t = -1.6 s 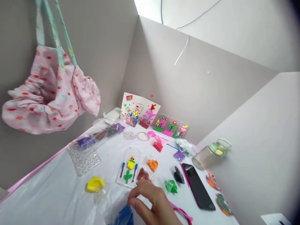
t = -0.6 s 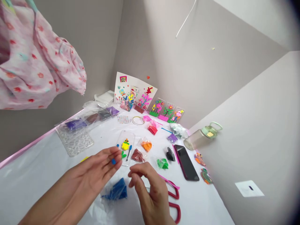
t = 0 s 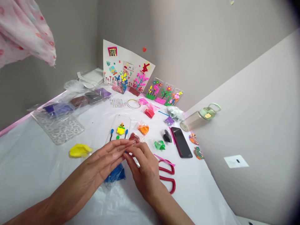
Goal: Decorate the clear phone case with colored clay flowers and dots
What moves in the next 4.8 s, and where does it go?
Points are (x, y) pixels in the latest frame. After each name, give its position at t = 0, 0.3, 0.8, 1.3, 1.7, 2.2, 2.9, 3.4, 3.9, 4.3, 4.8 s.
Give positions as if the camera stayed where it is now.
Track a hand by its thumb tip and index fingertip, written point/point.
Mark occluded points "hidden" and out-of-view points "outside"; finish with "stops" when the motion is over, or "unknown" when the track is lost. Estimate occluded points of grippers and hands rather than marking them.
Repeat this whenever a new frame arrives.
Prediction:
small blue clay piece: hidden hidden hidden hidden hidden (120, 155) (121, 154) (122, 155) (121, 157) (109, 139) hidden
left hand: (119, 149)/(127, 141) (119, 149)/(122, 144) (122, 155)/(123, 150) (123, 160)/(125, 155) (120, 157)/(124, 160) (119, 155)/(124, 155) (119, 155)/(124, 153) (119, 156)/(122, 155) (118, 157)/(121, 159) (110, 140)/(111, 139) (105, 133)/(106, 131)
right hand: (128, 153)/(123, 152) (130, 151)/(130, 151) (128, 149)/(128, 157) (122, 153)/(122, 163) (119, 155)/(120, 162) (120, 154)/(120, 157) (121, 154)/(121, 156) (118, 156)/(121, 156) (118, 157)/(121, 159) (119, 167)/(119, 165) (130, 148)/(130, 152)

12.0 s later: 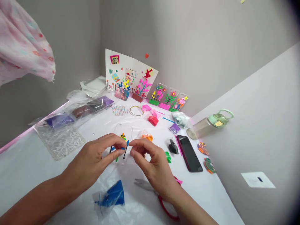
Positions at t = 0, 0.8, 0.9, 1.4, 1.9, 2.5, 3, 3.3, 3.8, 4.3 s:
left hand: (123, 150)/(126, 151) (129, 147)/(127, 150) (128, 146)/(127, 149) (115, 138)/(116, 139) (113, 140)/(115, 140) (113, 141)/(115, 141) (118, 158)/(119, 167) (118, 158)/(118, 168) (117, 158)/(118, 167) (117, 159)/(120, 165)
right hand: (133, 151)/(127, 147) (127, 151)/(127, 151) (128, 150)/(127, 151) (125, 150)/(127, 151) (126, 149)/(128, 152) (128, 149)/(127, 153) (128, 152)/(125, 156) (126, 153)/(124, 155) (125, 153)/(123, 156) (129, 150)/(124, 148)

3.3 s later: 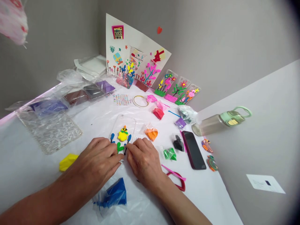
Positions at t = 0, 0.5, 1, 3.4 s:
left hand: (119, 156)/(119, 165) (119, 156)/(119, 164) (118, 156)/(121, 162) (109, 175)/(113, 168)
right hand: (128, 149)/(125, 150) (127, 148)/(125, 152) (132, 146)/(126, 143) outside

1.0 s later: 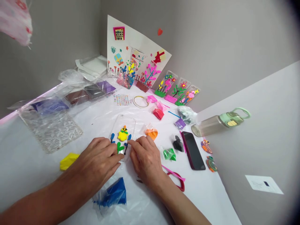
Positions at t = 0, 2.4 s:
left hand: (119, 156)/(121, 162) (110, 174)/(113, 168)
right hand: (132, 146)/(126, 143) outside

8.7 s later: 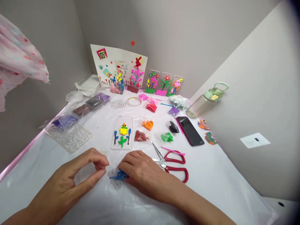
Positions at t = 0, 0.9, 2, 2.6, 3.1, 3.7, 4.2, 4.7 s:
plastic bag of blue clay: (120, 176) (126, 165) (126, 168) (123, 174) (116, 185) (121, 181) stops
small blue clay piece: hidden hidden hidden (99, 156) (106, 152) (104, 129) (114, 134) (121, 139)
left hand: (102, 169)/(100, 165) (117, 166)/(120, 162) (118, 167)/(121, 167) (97, 153)/(98, 151) (103, 153)/(109, 149) (105, 125)/(105, 132) (126, 137)/(121, 145) (126, 138)/(125, 139)
right hand: (123, 178)/(119, 174) (125, 171)/(123, 167) (123, 172)/(121, 168) (120, 179)/(119, 173) (125, 186)/(109, 184) (132, 161)/(125, 165) (136, 148)/(130, 150) (127, 142)/(123, 136)

